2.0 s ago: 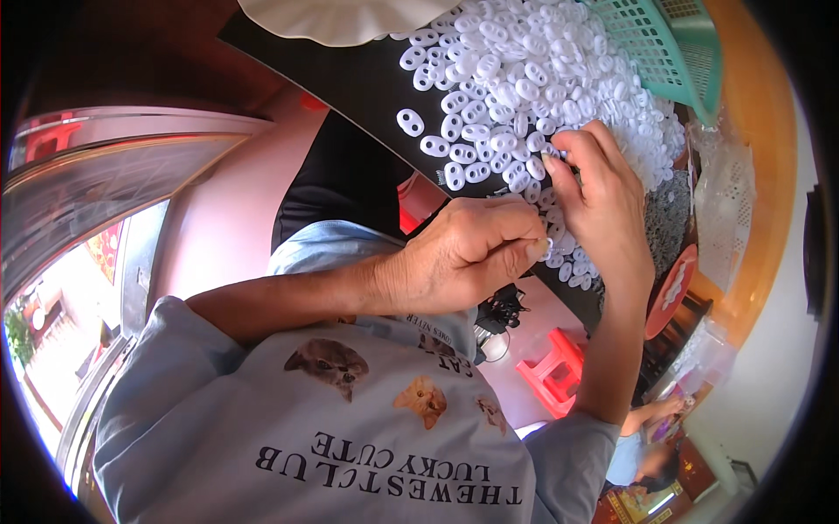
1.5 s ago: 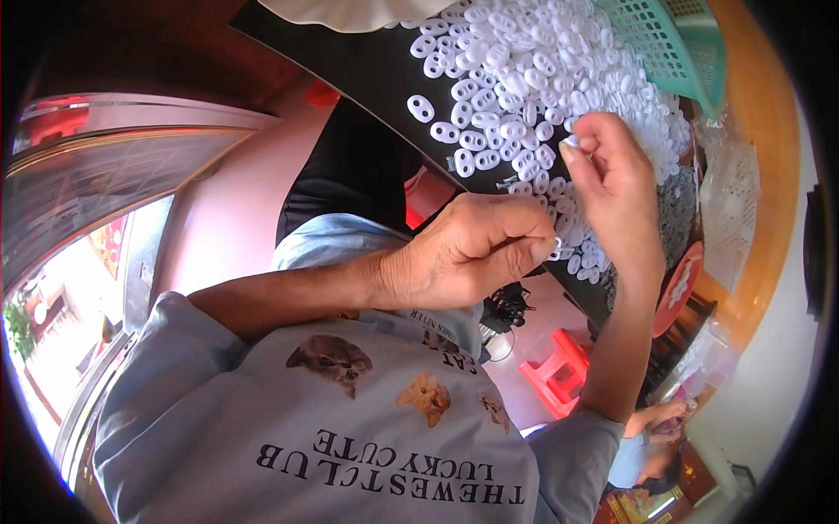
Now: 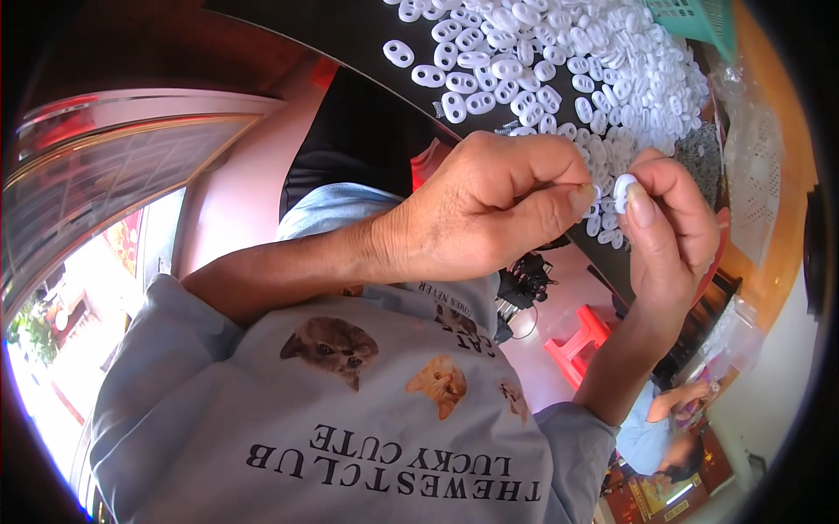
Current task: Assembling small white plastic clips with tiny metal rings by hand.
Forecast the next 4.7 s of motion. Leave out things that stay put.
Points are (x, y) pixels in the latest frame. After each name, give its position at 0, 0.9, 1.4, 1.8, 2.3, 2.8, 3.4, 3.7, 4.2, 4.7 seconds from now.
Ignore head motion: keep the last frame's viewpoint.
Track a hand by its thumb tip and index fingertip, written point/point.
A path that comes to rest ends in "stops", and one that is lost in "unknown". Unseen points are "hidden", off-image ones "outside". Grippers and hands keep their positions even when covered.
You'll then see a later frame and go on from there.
white plastic clip insert: (595, 196) (581, 183) (577, 181) (568, 186) (556, 192) (558, 215) (548, 243) (542, 235) hidden hidden
white oval two-hole clip shell: (624, 194) (611, 185) (602, 185) (583, 184) (568, 187) (568, 208) (556, 238) (555, 231) (558, 269) (602, 269)
left hand: (577, 204)/(575, 218) (564, 195)/(559, 205) (562, 193)/(557, 203) (559, 189)/(552, 203) (544, 179)/(552, 206) (559, 195)/(542, 217) (550, 224)/(513, 244) (550, 214)/(532, 241) (533, 267)/(546, 276) (529, 286)/(550, 292)
right hand: (632, 188)/(631, 198) (619, 183)/(624, 196) (612, 177)/(610, 193) (589, 177)/(593, 189) (546, 199)/(572, 163) (554, 214)/(574, 189) (540, 241)/(567, 238) (527, 242)/(564, 228) (504, 271)/(550, 250) (506, 296)/(550, 275)

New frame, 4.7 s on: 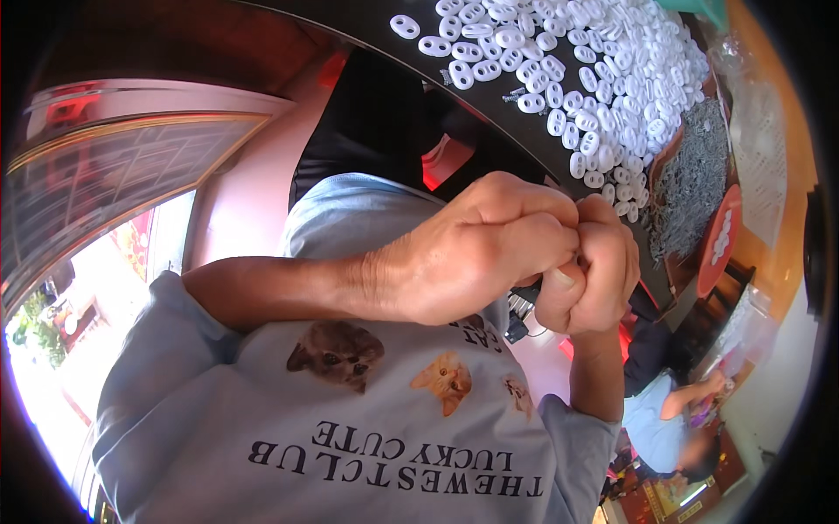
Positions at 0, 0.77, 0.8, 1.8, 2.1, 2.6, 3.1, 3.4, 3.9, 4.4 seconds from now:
white oval two-hole clip shell: (619, 231) (663, 236) (688, 239) hidden hidden hidden hidden hidden hidden hidden
left hand: (546, 246)/(567, 256) (577, 225)/(532, 253) (572, 227)/(529, 254) (559, 225)/(536, 224) (561, 218)/(557, 208) (555, 223)/(554, 214) (555, 222)/(552, 214) (547, 239)/(543, 233) (527, 253)/(520, 246) (517, 230)/(514, 222)
right hand: (523, 254)/(567, 235) (675, 241)/(666, 241) (697, 244)/(686, 244) (589, 36)/(577, 0) (637, 56)/(634, 28) (578, 57)/(602, 17) (607, 48)/(616, 25) (632, 88)/(643, 61) (565, 125)/(600, 61) (527, 94)/(560, 33)

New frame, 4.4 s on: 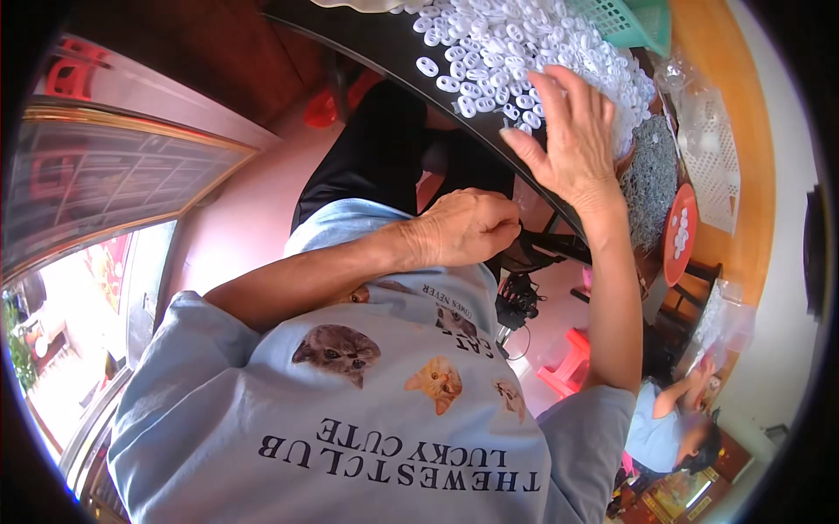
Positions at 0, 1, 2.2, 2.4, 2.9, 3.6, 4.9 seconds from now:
white plastic clip insert: hidden hidden (525, 203) (530, 211) (552, 222) (561, 221) (549, 205)
left hand: (509, 233)/(505, 228) (504, 229)/(502, 227) (518, 216)/(511, 216) (521, 222)/(514, 222) (543, 218)/(536, 225) (554, 218)/(545, 225) (543, 203)/(532, 213)
right hand: (516, 121)/(540, 75) (538, 124)/(544, 121) (538, 204)/(539, 216) (537, 211)/(546, 220) (667, 193)/(665, 187) (648, 147)/(651, 149) (661, 166)/(663, 170)

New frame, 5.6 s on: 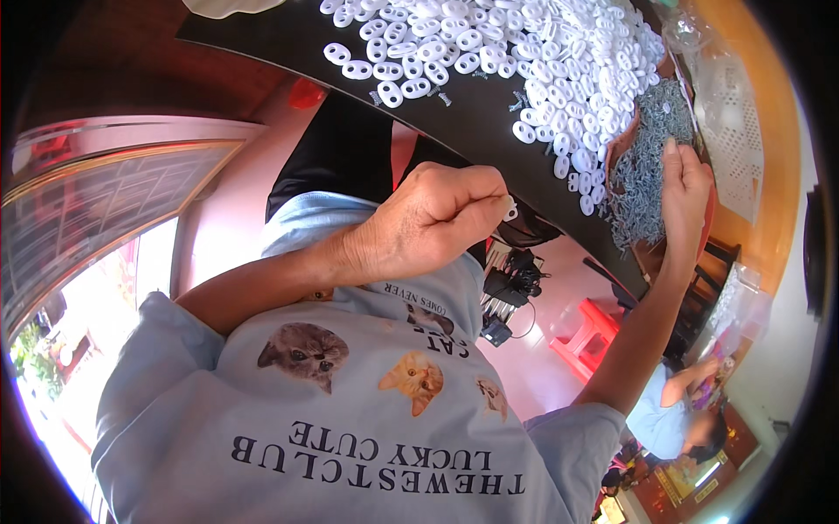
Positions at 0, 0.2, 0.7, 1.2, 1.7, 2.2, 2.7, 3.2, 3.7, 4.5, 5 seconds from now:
white plastic clip insert: (510, 210) (509, 211) (509, 210) (507, 208) (508, 211) (520, 202) (522, 203) (513, 211) (512, 228) (532, 149) (530, 121)
tiny metal spring: hidden hidden hidden hidden hidden (649, 150) (547, 161) (525, 171) (531, 158) (542, 137) (540, 116)
left hand: (500, 210)/(489, 217) (500, 211)/(489, 218) (500, 207)/(491, 223) (498, 209)/(488, 219) (499, 210)/(486, 220) (512, 201)/(501, 225) (512, 198)/(507, 224) (506, 205)/(492, 232) (504, 218)/(482, 241) (522, 147)/(518, 180) (519, 117)/(517, 152)
right hand: (669, 147)/(669, 158) (674, 142)/(670, 155) (672, 145)/(671, 142) (654, 158)/(657, 157) (649, 153)/(653, 153) (649, 162)/(649, 131) (545, 175)/(543, 135) (528, 179)/(520, 146) (526, 193)/(534, 136) (564, 114)/(541, 90) (553, 106)/(544, 107)

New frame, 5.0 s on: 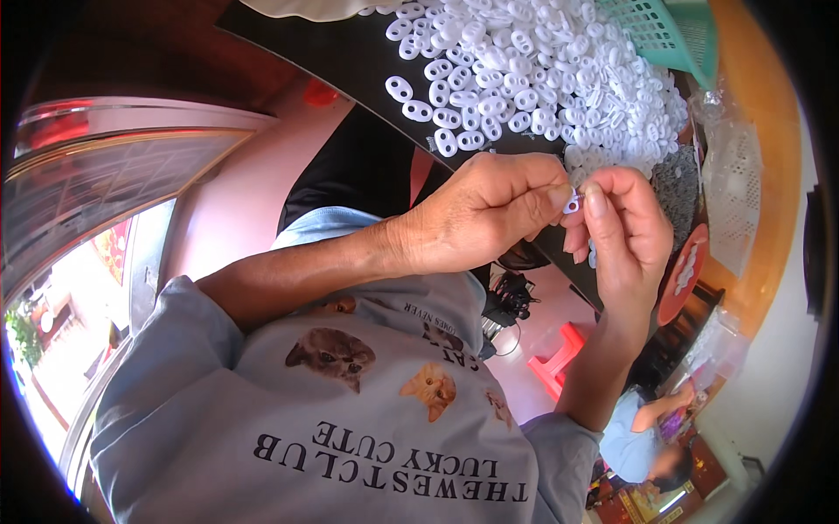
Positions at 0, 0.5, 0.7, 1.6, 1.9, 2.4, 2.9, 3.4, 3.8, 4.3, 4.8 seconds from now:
white plastic clip insert: (572, 202) (565, 216) (559, 225) (531, 267) (528, 265) (523, 255) (520, 253) (538, 232) (530, 226) (523, 235) (509, 263)
tiny metal spring: (579, 195) hidden hidden (543, 265) (541, 263) (535, 251) (533, 251) (553, 224) (547, 214) (538, 227) (527, 259)
white oval two-hole clip shell: hidden hidden hidden (556, 193) (557, 185) (546, 181) (543, 186) hidden hidden hidden (549, 255)
left hand: (564, 198)/(554, 225) (558, 210)/(548, 225) (558, 207)/(548, 220) (526, 264)/(511, 277) (523, 263)/(508, 276) (518, 255)/(502, 268) (513, 254)/(502, 264) (519, 227)/(524, 251) (503, 214)/(520, 242) (500, 224)/(512, 253) (494, 250)/(498, 272)
right hand: (593, 191)/(584, 187) (581, 199)/(574, 207) (581, 201)/(576, 206) (581, 208)/(583, 196) (567, 196)/(571, 183) (558, 193)/(564, 183) (551, 192)/(559, 185) (537, 218)/(541, 203) (532, 239)/(523, 218) (516, 245)/(511, 227) (550, 247)/(542, 254)

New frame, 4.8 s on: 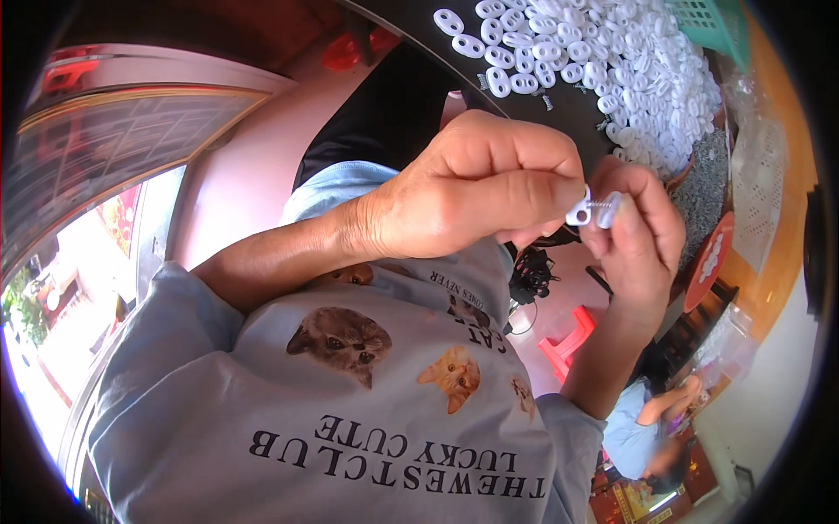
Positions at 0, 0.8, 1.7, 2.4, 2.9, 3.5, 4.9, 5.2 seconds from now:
white plastic clip insert: (579, 208) (557, 223) (562, 203) (555, 197) (564, 200) (560, 201) (551, 205) hidden
tiny metal spring: (599, 204) (572, 217) hidden hidden hidden hidden hidden hidden
white oval two-hole clip shell: (610, 210) (592, 221) (579, 194) (568, 192) (574, 195) (569, 194) (558, 199) (562, 208)
left hand: (565, 191)/(564, 219) (539, 210)/(533, 226) (558, 200)/(540, 218) (560, 167)/(550, 203) (569, 178)/(544, 205) (560, 185)/(538, 210) (557, 180)/(534, 213) (563, 188)/(542, 226)
right hand: (612, 200)/(601, 209) (600, 212)/(599, 222) (579, 186)/(588, 192) (554, 202)/(571, 175) (557, 203)/(575, 176) (554, 206)/(571, 184) (540, 207)/(560, 182) (539, 207)/(564, 193)

